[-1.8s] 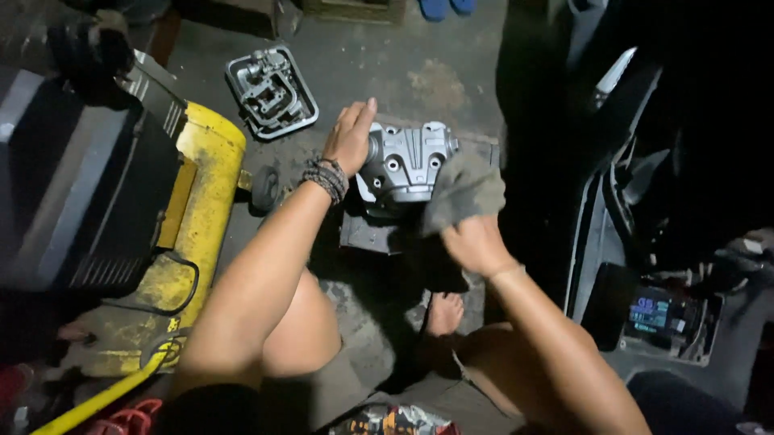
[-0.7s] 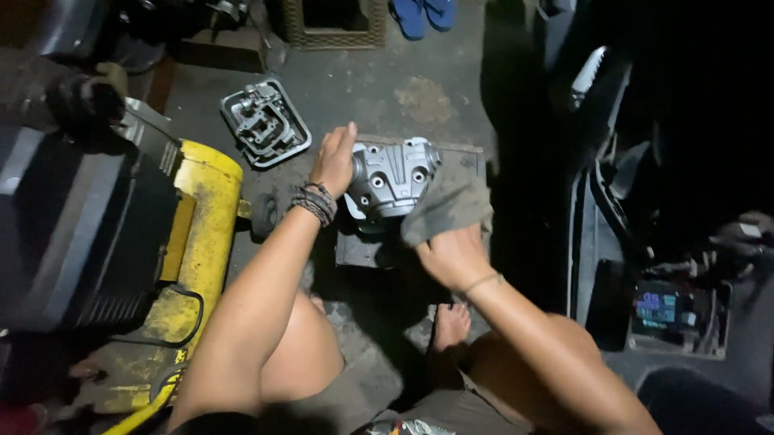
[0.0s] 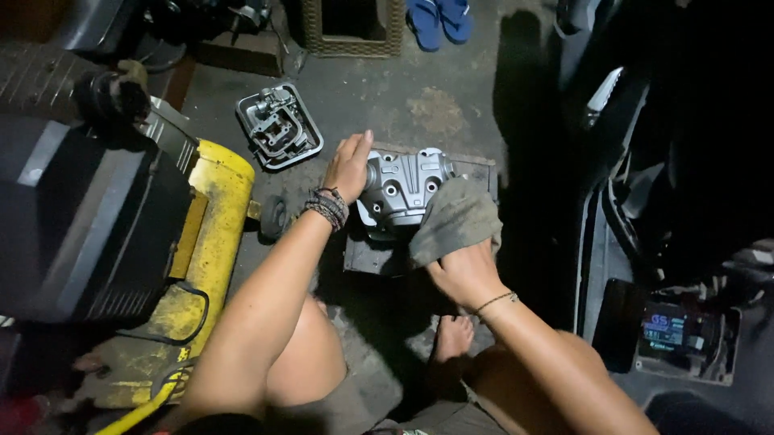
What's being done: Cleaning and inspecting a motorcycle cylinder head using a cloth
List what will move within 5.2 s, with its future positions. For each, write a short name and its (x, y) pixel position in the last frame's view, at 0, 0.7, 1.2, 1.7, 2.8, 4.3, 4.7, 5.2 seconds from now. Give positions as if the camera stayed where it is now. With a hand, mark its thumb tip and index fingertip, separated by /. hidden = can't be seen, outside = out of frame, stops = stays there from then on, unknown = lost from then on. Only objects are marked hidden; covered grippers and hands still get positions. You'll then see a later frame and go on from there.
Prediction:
grey-green cloth rag: (456, 224) (458, 205) (458, 201) (455, 199) (454, 204) (448, 198) stops
right hand: (443, 248)/(448, 251) (442, 211)/(449, 221) (454, 216)/(461, 228) (447, 205)/(455, 221) (447, 205)/(445, 196) (436, 198)/(436, 189) (436, 200)/(438, 190) (424, 202)/(432, 197)

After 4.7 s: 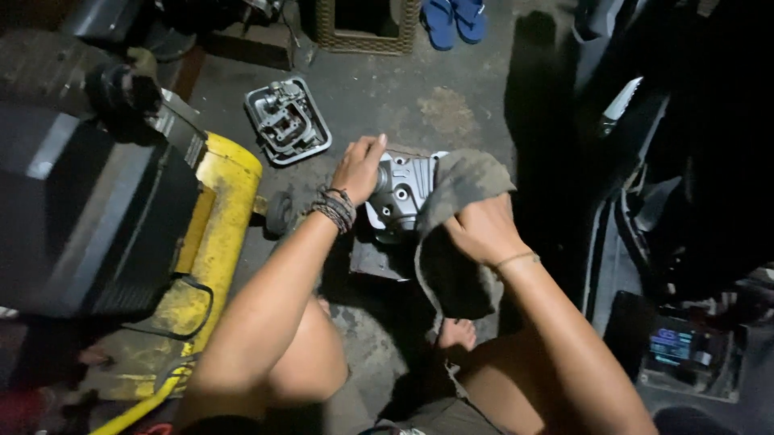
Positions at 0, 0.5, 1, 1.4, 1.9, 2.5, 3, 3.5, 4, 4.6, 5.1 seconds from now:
right hand: (446, 201)/(447, 191) (434, 203)/(442, 197) (436, 207)/(452, 228) (428, 203)/(450, 225) (444, 192)/(446, 187) (455, 208)/(474, 228) (459, 208)/(471, 233) (454, 213)/(464, 238) (469, 210)/(475, 236) (463, 209)/(465, 236) (460, 195)/(459, 222)

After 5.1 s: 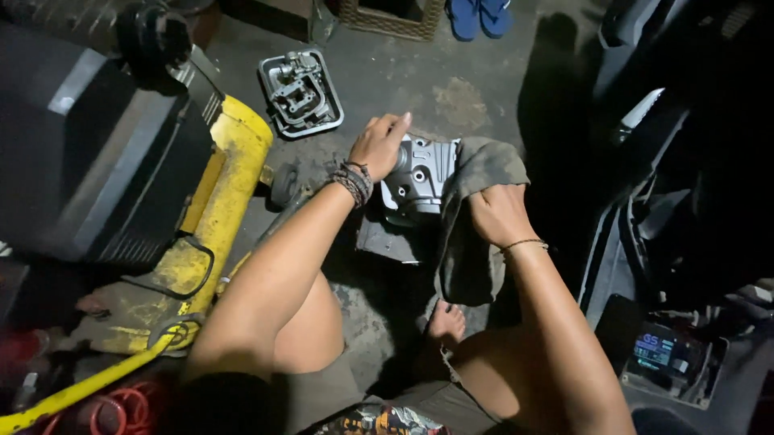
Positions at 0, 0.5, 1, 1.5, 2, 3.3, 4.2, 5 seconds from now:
right hand: (478, 180)/(476, 207) (486, 172)/(478, 193) (489, 170)/(480, 175) (481, 170)/(471, 160) (502, 178)/(483, 173) (475, 194)/(468, 189) (476, 189)/(484, 220) (463, 176)/(478, 206)

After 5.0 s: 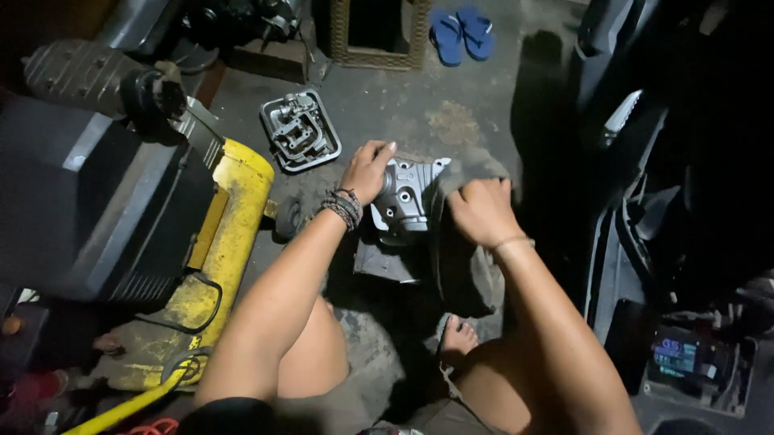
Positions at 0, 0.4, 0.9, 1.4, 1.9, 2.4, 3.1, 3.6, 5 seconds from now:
grey-green cloth rag: (469, 199) (471, 206) (470, 216) (469, 202) (469, 209) (473, 242) (469, 233) (467, 227) (466, 198)
right hand: (452, 192)/(470, 220) (460, 222)/(458, 211) (454, 244)/(446, 217) (461, 210)/(454, 188) (460, 229)/(450, 213) (450, 275)/(443, 258) (441, 266)/(440, 243) (438, 253)/(445, 234) (448, 203)/(449, 192)

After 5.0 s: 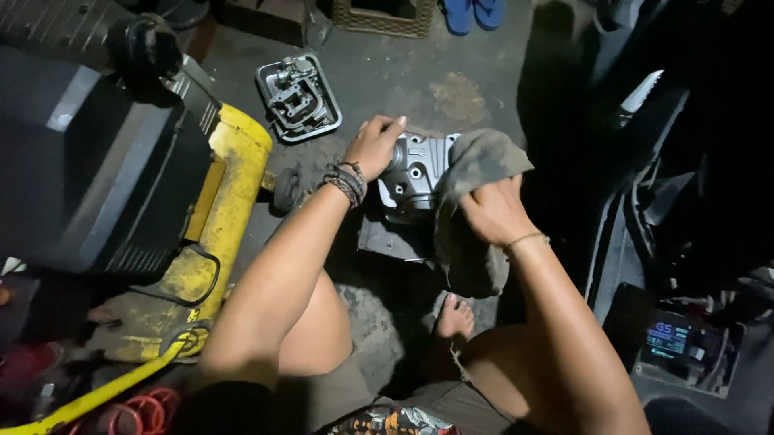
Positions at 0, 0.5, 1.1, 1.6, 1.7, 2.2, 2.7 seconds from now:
grey-green cloth rag: (476, 180) (471, 180) (476, 212) (474, 194) (476, 203) (477, 195) (479, 203)
right hand: (457, 185)/(459, 174) (451, 194)/(458, 202) (451, 236)/(449, 218) (446, 220)/(448, 197) (442, 215)/(444, 194) (447, 225)/(450, 214) (446, 245)/(454, 227)

